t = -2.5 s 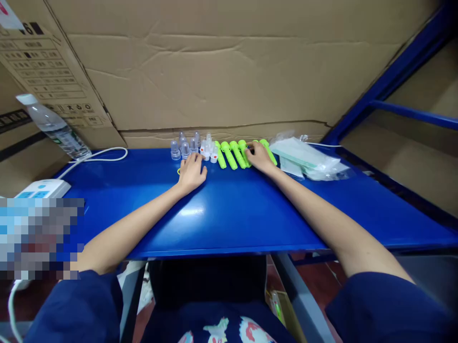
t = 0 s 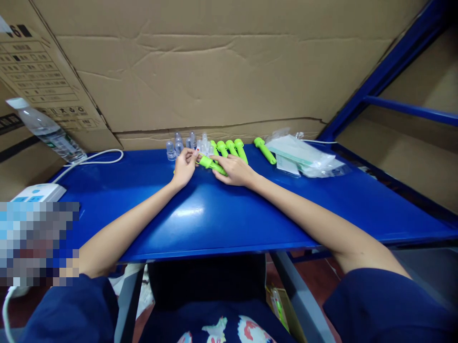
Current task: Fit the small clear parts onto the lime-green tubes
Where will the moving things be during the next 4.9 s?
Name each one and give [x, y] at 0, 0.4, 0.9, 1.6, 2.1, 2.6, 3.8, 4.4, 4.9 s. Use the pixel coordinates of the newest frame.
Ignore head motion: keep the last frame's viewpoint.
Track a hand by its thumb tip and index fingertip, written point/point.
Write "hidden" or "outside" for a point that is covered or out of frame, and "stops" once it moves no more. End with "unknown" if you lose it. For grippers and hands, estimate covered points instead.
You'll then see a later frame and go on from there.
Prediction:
lime-green tube: [215, 168] [214, 169] [214, 170] [216, 170] [217, 171] [217, 172] [219, 172] [223, 174] [226, 176]
left hand: [200, 150]/[197, 154] [193, 146]/[190, 153] [195, 148]/[191, 151] [205, 155]/[199, 153] [207, 156]/[202, 157] [207, 158]/[202, 159] [206, 162]/[204, 160] [210, 162]/[205, 158] [212, 164]/[207, 159]

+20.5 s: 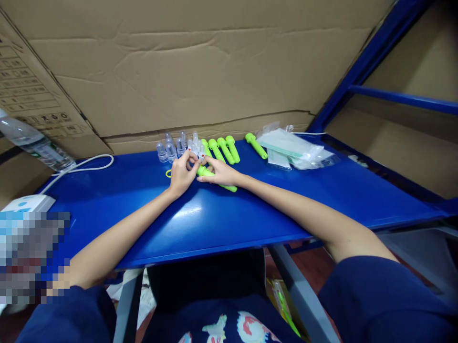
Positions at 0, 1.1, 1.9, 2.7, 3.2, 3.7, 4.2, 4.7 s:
left hand: [201, 161]/[196, 162] [201, 164]/[203, 154] [201, 164]/[202, 163] stops
right hand: [197, 180]/[202, 169] [200, 170]/[208, 161] [199, 175]/[206, 166] stops

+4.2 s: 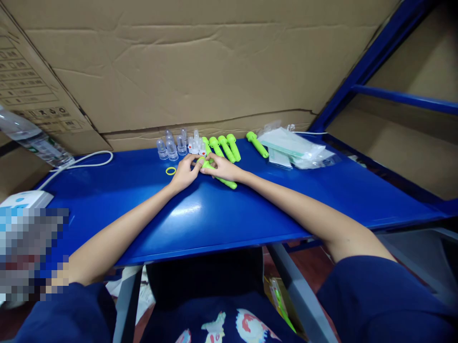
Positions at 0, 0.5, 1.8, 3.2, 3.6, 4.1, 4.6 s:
left hand: [202, 161]/[204, 159] [203, 161]/[205, 160] [206, 160]/[195, 158] [203, 162]/[196, 151] [203, 164]/[197, 149] [204, 165]/[198, 156] [203, 165]/[195, 153]
right hand: [200, 171]/[205, 165] [200, 171]/[204, 165] [200, 171]/[197, 159] [203, 168]/[199, 157] [205, 172]/[196, 160] [205, 173]/[199, 161] [204, 173]/[200, 161]

